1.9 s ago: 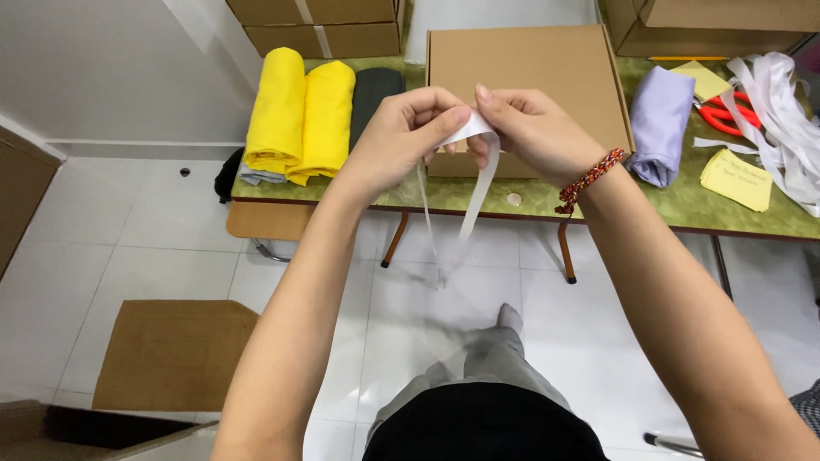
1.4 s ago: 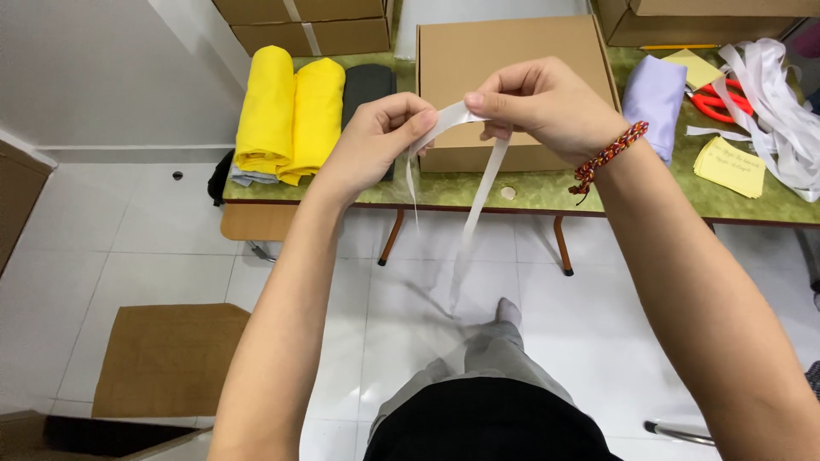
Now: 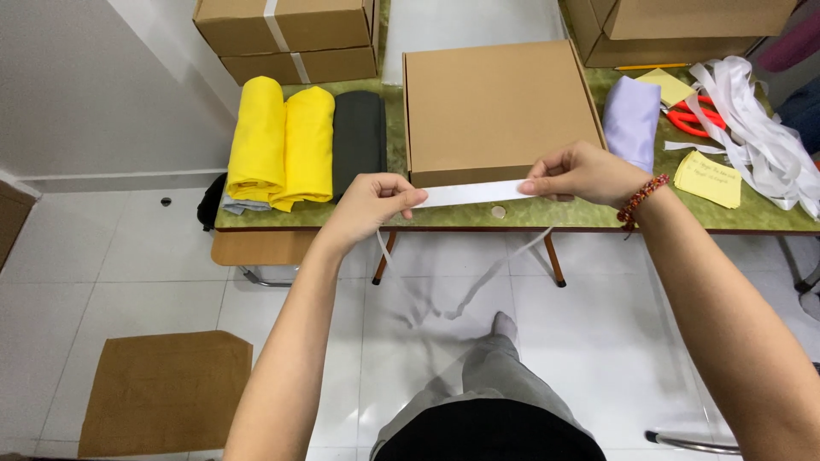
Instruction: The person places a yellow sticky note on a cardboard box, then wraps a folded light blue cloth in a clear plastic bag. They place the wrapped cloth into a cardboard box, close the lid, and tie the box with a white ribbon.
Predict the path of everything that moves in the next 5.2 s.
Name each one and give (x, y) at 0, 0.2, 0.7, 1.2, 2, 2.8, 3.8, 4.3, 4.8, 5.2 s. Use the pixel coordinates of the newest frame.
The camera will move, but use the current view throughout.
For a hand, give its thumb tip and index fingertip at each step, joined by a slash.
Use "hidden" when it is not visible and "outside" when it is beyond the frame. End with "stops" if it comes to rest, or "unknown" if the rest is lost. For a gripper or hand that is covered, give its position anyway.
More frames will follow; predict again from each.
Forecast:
white ribbon strip: (471, 193) (495, 198) (511, 142) (496, 120) (497, 113) (494, 116) (492, 119) (491, 119) (492, 84) (494, 55)
flat brown cardboard box: (500, 113) (500, 113) (500, 113) (500, 113) (500, 113) (498, 112) (496, 116) (496, 117) (504, 108) (508, 83)
left hand: (426, 194)/(422, 202) (424, 199)/(422, 205) (423, 147)/(414, 161) (408, 126)/(404, 136) (405, 106)/(402, 119) (400, 108)/(403, 120) (400, 120)/(405, 131) (402, 116)/(406, 126) (393, 100)/(399, 113) (393, 93)/(396, 99)
right hand: (525, 192)/(528, 194) (568, 199)/(571, 203) (600, 132)/(609, 145) (586, 106)/(586, 115) (591, 108)/(586, 116) (589, 111)/(584, 117) (586, 109)/(582, 119) (583, 120)/(584, 128) (606, 76)/(600, 82) (597, 69)/(593, 73)

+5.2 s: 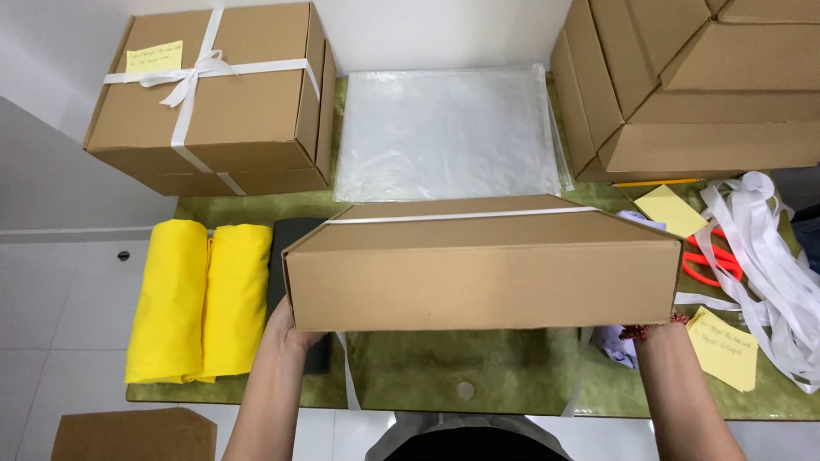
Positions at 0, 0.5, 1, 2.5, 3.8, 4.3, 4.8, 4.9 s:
white ribbon strip: (461, 215) (354, 275) (342, 311) (347, 298) (447, 255) (445, 257) (455, 258) (453, 259)
flat brown cardboard box: (477, 262) (488, 201) (484, 233) (456, 186) (452, 180) stops
left hand: (332, 268)/(339, 267) (339, 217)/(334, 214) (324, 257)/(322, 249) (316, 255)/(325, 258) (443, 254)/(439, 259) (447, 257)/(437, 260) (453, 252)/(446, 259) (454, 254)/(449, 266)
right hand: (591, 238)/(586, 237) (593, 204)/(593, 202) (610, 229)/(608, 223) (581, 225)/(577, 239) (445, 253)/(451, 260) (436, 257)/(438, 260) (443, 263)/(444, 265) (442, 266)/(443, 267)

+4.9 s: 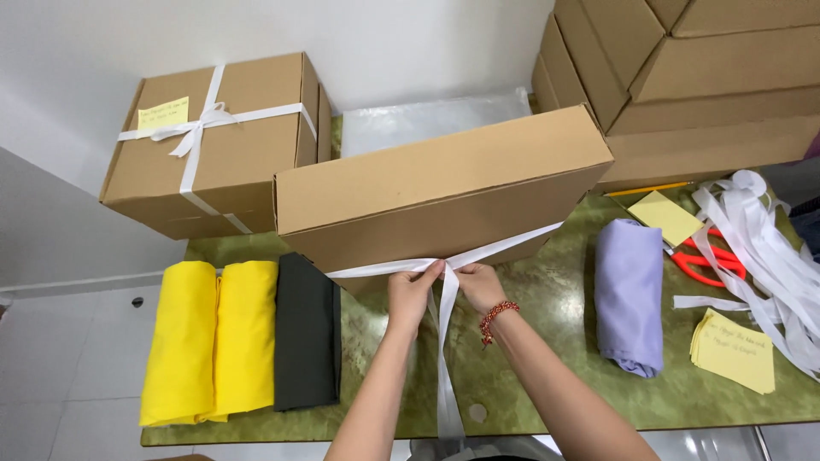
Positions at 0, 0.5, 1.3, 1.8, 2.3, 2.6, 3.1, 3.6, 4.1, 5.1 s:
white ribbon strip: (447, 265) (446, 262) (434, 270) (435, 271) (435, 267) (436, 269) (433, 271) (433, 274) (430, 277) (432, 254)
left hand: (446, 260)/(443, 272) (444, 255)/(440, 265) (439, 280)/(436, 277) (426, 285)/(428, 277) (416, 302)/(434, 281) (429, 289)/(429, 277) (420, 280)/(426, 272) (399, 296)/(399, 288) (414, 281)/(406, 272) (429, 179)/(433, 161)
right hand: (437, 273)/(439, 274) (447, 273)/(456, 261) (443, 267)/(445, 268) (442, 268)/(448, 269) (443, 264)/(445, 264) (447, 267)/(448, 273) (447, 276)/(446, 275) (441, 280)/(437, 277) (436, 291)/(430, 286) (428, 295)/(421, 290)

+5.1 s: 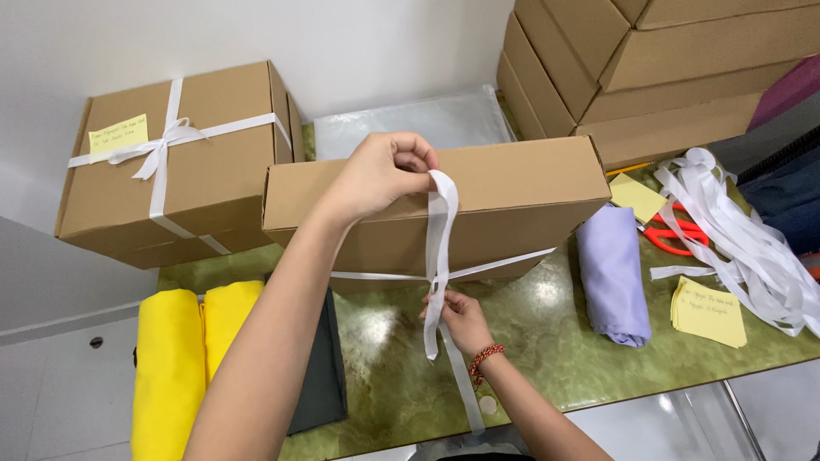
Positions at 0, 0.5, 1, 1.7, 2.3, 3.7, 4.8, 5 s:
white ribbon strip: (438, 262) (436, 255) (434, 249) (441, 247) (442, 240) (437, 252) (433, 260) (433, 268)
left hand: (438, 188)/(440, 169) (449, 178)/(451, 160) (439, 150)/(440, 140) (432, 141)/(428, 144) (444, 135)/(451, 121) (435, 143)/(427, 152) (419, 160)/(419, 135) (413, 160)/(424, 140)
right hand: (432, 303)/(423, 299) (432, 299)/(425, 296) (428, 290)/(425, 287) (432, 283)/(429, 280) (431, 285)/(428, 292) (428, 273)/(421, 281) (425, 292)/(420, 292) (428, 300)/(420, 305)

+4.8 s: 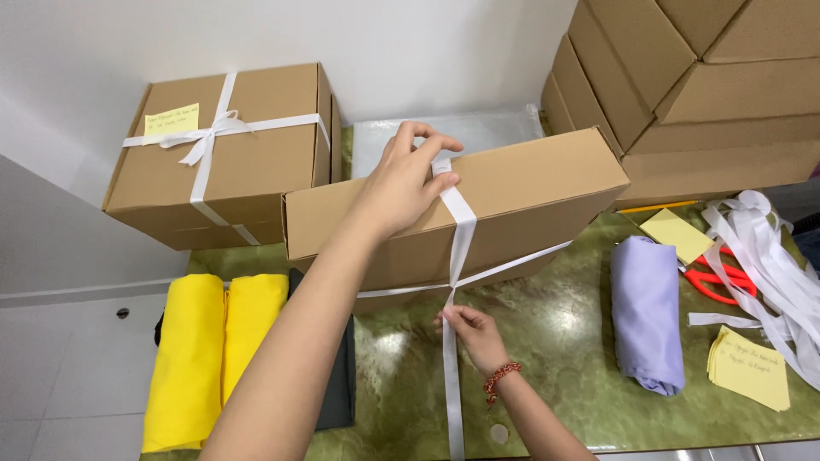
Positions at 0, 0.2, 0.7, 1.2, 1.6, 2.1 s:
left hand: (453, 180)/(456, 154) (447, 179)/(461, 160) (446, 179)/(433, 156) (487, 232)/(444, 166) (462, 247)/(448, 164) (462, 217)/(442, 143)
right hand: (442, 311)/(436, 311) (444, 320)/(435, 323) (437, 298)/(434, 298) (441, 290)/(435, 294) (439, 306)/(434, 305) (440, 325)/(434, 325)

